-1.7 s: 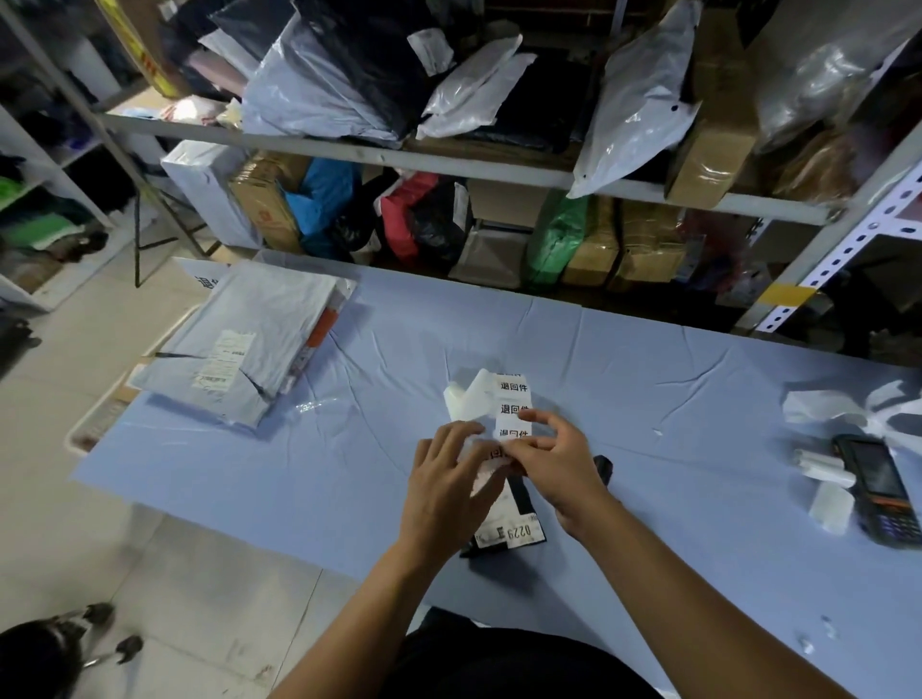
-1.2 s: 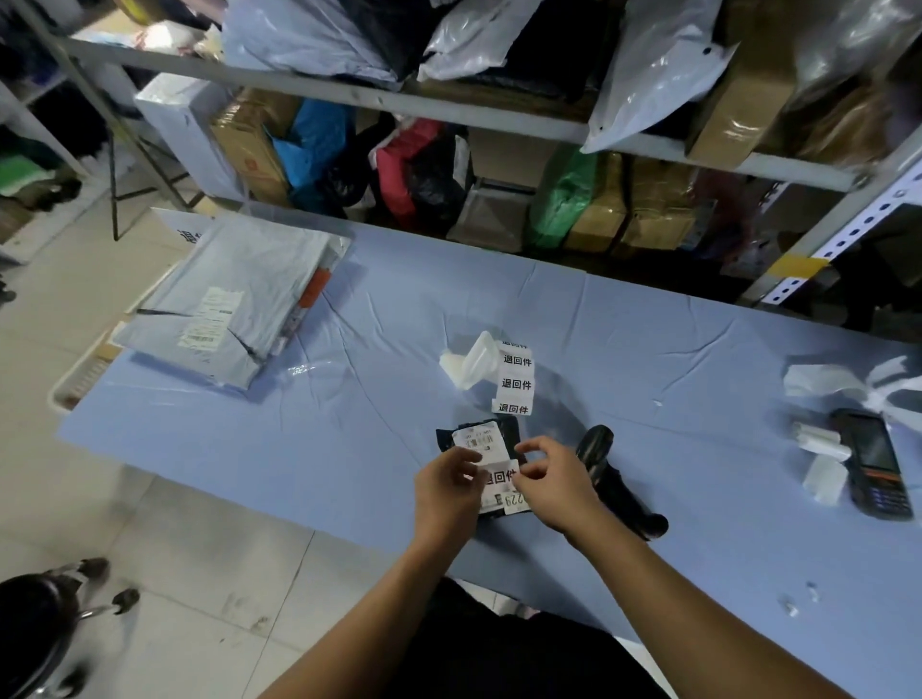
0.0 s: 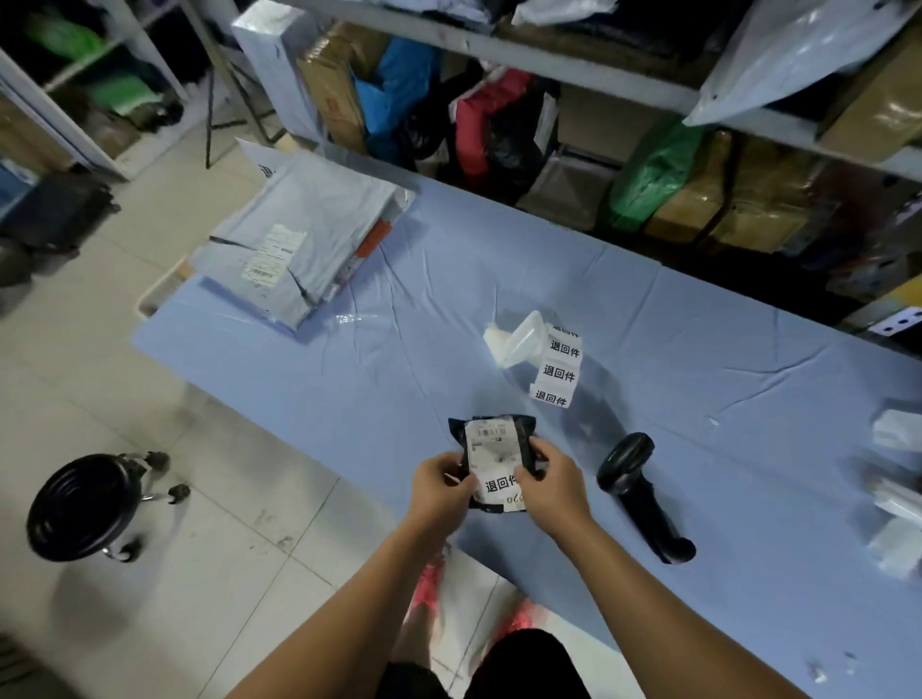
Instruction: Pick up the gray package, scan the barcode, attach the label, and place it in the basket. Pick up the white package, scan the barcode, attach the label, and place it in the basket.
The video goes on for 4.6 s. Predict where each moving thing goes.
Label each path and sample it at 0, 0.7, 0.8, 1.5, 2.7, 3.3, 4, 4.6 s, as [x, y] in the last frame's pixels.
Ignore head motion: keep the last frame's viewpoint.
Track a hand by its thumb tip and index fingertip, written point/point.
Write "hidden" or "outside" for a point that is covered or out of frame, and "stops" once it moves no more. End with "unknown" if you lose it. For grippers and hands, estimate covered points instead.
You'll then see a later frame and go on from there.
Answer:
small black package: [494, 461] [5, 433] outside [64, 282] [186, 302] [196, 314] stops
white return sticker: [501, 484] [97, 445] [64, 434] [84, 306] [175, 303] hidden hidden [88, 225]
left hand: [468, 484]/[481, 474] [57, 444]/[64, 422] [25, 430]/[34, 410] [56, 295]/[66, 285] [161, 289]/[159, 285] [93, 183]/[100, 178] [202, 216]/[194, 212] [221, 219]/[214, 212]
right hand: [518, 468]/[526, 437] [116, 434]/[127, 400] [78, 423]/[85, 391] [84, 295]/[101, 279] [185, 300]/[203, 298] [131, 204]/[160, 193] [269, 260]/[305, 256] [319, 262]/[315, 269]

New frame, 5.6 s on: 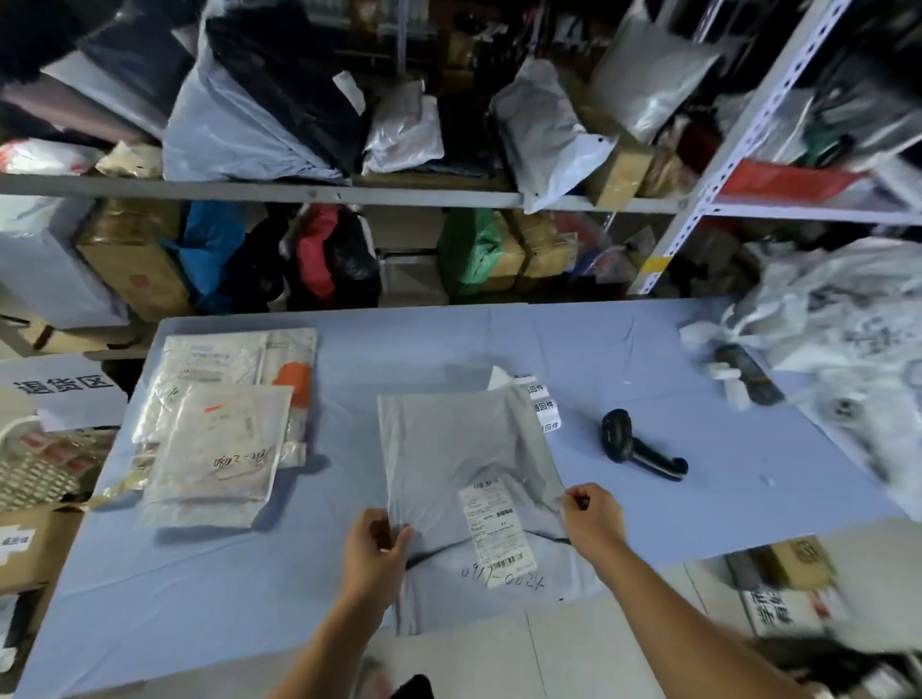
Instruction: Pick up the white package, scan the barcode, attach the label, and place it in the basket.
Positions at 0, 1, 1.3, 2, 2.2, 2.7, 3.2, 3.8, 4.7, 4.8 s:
strip of white return labels: [530, 398] [530, 398] [530, 398] [530, 398] [530, 398] [530, 398] [530, 398] [530, 398] [539, 391] [549, 384]
black barcode scanner: [637, 447] [618, 433] [600, 452] [608, 465] [616, 461] [632, 461] [645, 503] [660, 461] [631, 420] [636, 411]
flat gray mailer bag: [475, 502] [499, 478] [489, 473] [489, 473] [489, 473] [489, 473] [489, 473] [492, 475] [508, 469] [508, 469]
left hand: [408, 533]/[396, 534] [506, 529]/[473, 502] [527, 534]/[497, 492] [526, 530]/[491, 491] [526, 533]/[493, 493] [538, 545]/[496, 491] [539, 549]/[494, 489] [522, 513]/[494, 490] [552, 363]/[536, 353] [559, 366]/[553, 350]
right hand: [566, 497]/[563, 497] [640, 453]/[639, 435] [609, 461]/[621, 469] [612, 479]/[627, 495] [619, 476]/[631, 492] [631, 478]/[654, 496] [651, 520]/[674, 538] [663, 481]/[665, 478] [638, 409]/[637, 400] [640, 384]/[634, 377]

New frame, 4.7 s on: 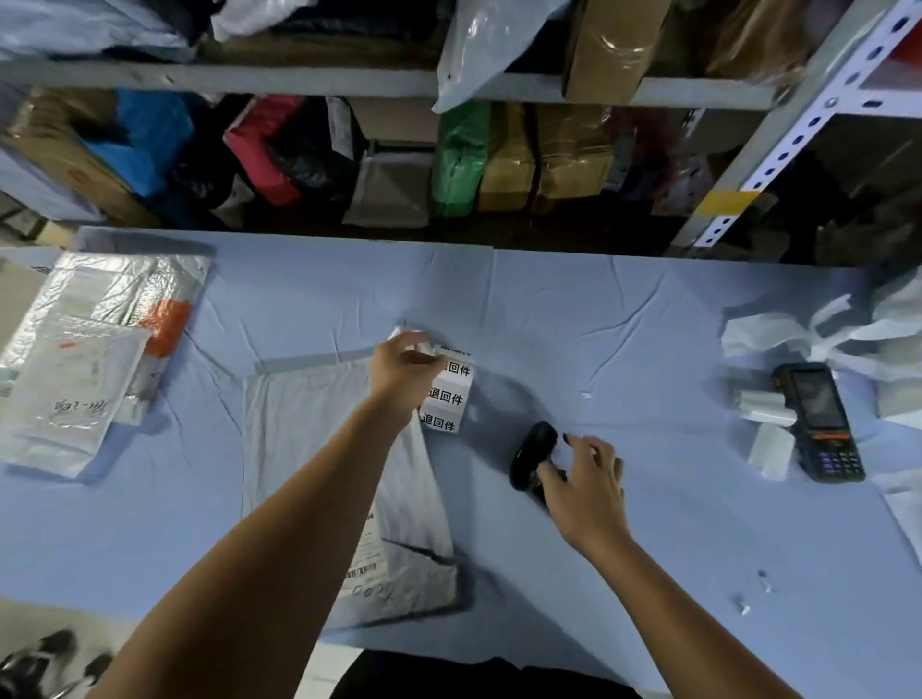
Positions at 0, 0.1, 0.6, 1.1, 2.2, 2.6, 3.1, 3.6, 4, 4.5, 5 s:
strip of white return labels: [444, 386] [448, 384] [425, 403] [414, 449] [419, 450] [421, 438] [420, 441] [414, 436] [403, 397] [422, 405] [438, 413]
black barcode scanner: [542, 464] [536, 462] [544, 496] stops
white return sticker: hidden hidden hidden hidden hidden hidden hidden hidden [439, 449] [312, 414] [316, 427]
left hand: [444, 361]/[431, 340] [441, 372]/[438, 347] [408, 426]/[407, 390] [390, 429]/[391, 401] [393, 448]/[409, 444] [390, 423]/[389, 435] [388, 432]/[390, 446] [387, 432]/[389, 443] [328, 372]/[345, 374] [312, 427]/[307, 403] [308, 417]/[300, 407]
right hand: [540, 461]/[563, 438] [547, 429]/[555, 411] [433, 417]/[425, 422] [403, 477]/[404, 464] [392, 460]/[437, 405] [403, 445]/[430, 404] [399, 442]/[425, 418] [394, 442]/[407, 428] [464, 445]/[469, 428] [317, 391]/[351, 360] [322, 420]/[334, 407]

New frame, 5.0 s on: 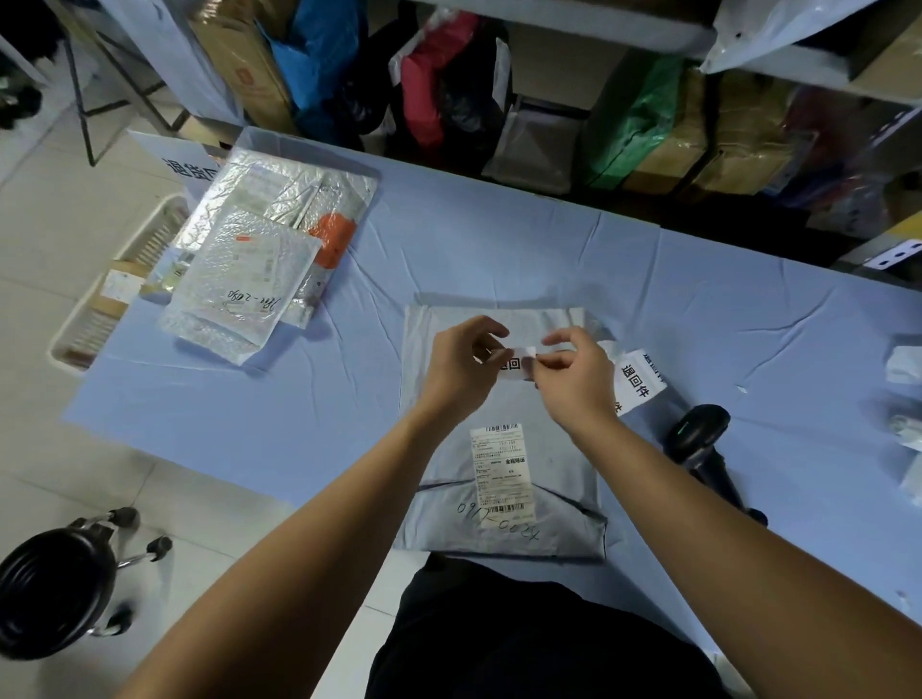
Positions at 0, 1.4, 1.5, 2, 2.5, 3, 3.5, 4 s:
flat gray mailer bag: [501, 429] [512, 471] [511, 479] [167, 544] outside outside [104, 281] [134, 280]
white return sticker: [517, 363] [519, 406] [516, 407] [160, 443] outside outside [125, 256] [152, 267]
left hand: [508, 352]/[506, 340] [416, 447]/[406, 460] [406, 452]/[400, 465] [14, 560]/outside outside outside [59, 274]/[57, 254] [101, 292]/[103, 261]
right hand: [523, 358]/[542, 348] [591, 451]/[583, 459] [588, 450]/[578, 458] [259, 459]/[262, 462] outside outside [138, 279]/[149, 276] [156, 292]/[163, 285]

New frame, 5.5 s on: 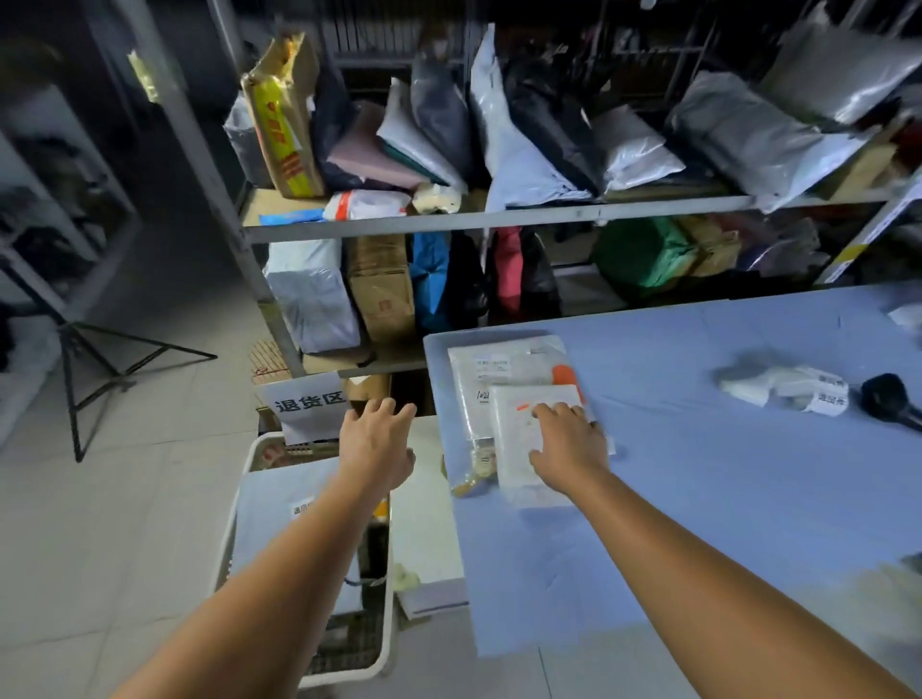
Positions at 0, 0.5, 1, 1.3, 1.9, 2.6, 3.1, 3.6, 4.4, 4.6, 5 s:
strip of white return labels: [792, 388] [792, 388] [792, 388] [792, 388] [792, 388] [792, 388] [792, 388] [792, 388] [791, 382] [788, 388] [823, 383]
black barcode scanner: [890, 401] [890, 401] [890, 401] [890, 401] [890, 401] [884, 395] [863, 413] [885, 409] [877, 424] [891, 421] [911, 433]
white bubble mailer: [536, 440] [545, 443] [561, 430] [653, 431] [781, 463] [790, 455] [786, 443] [810, 440] [864, 418] stops
left hand: [412, 444]/[412, 405] [521, 455]/[506, 443] [548, 432]/[525, 416] [641, 435]/[618, 419] [777, 481]/[744, 461] [765, 469]/[754, 456] [746, 455]/[742, 444] [766, 464]/[758, 459] [847, 381]/[838, 373] [847, 366]/[826, 359] [876, 383]/[884, 358]
right hand: [535, 444]/[534, 409] [589, 448]/[600, 431] [602, 427]/[605, 418] [698, 430]/[699, 421] [893, 429]/[880, 419] [908, 403]/[914, 396] [886, 416]/[903, 428] [906, 412]/outside [905, 430]/[908, 415] [919, 420]/[920, 399] [909, 373]/[907, 381]

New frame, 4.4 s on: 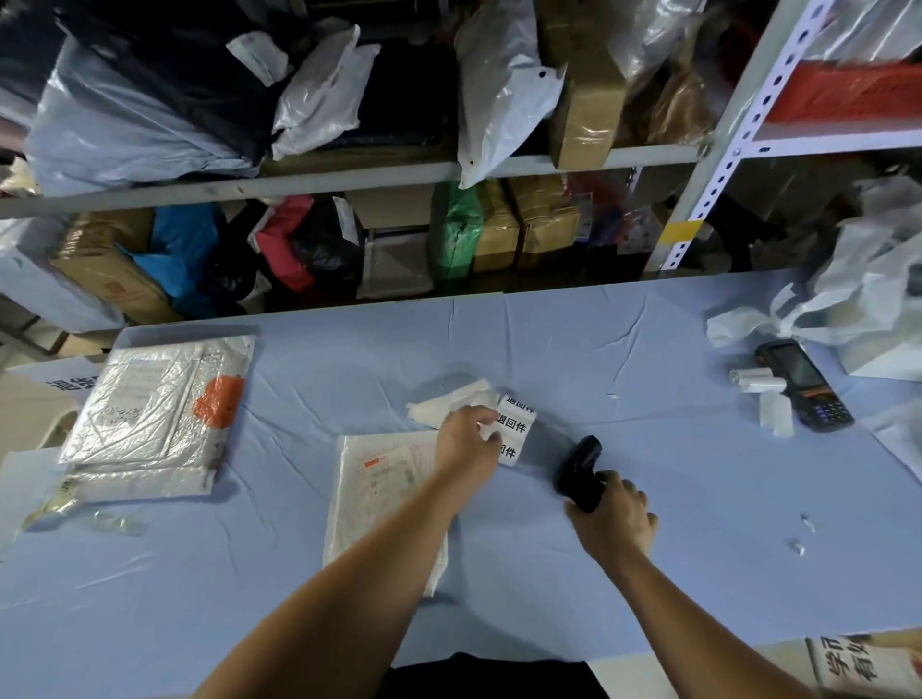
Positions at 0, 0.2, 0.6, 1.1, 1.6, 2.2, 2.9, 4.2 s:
strip of white return labels: [490, 415] [499, 419] [505, 424] [448, 429] [444, 434] [433, 434] [412, 427] [448, 452]
black barcode scanner: [583, 478] [584, 480] [600, 500] stops
white return sticker: hidden hidden hidden hidden hidden [435, 465] [387, 454] [359, 519]
left hand: [492, 432]/[495, 419] [520, 408]/[506, 395] [507, 443]/[518, 411] [445, 436]/[446, 399] [454, 444]/[457, 431] [438, 439]/[444, 446] [374, 445]/[369, 452] [350, 513]/[360, 521]
right hand: [570, 499]/[599, 477] [567, 494]/[607, 460] [544, 435]/[538, 446] [480, 463]/[478, 460] [463, 445]/[461, 438] [450, 455]/[442, 452] [400, 424]/[413, 422] [366, 519]/[366, 520]

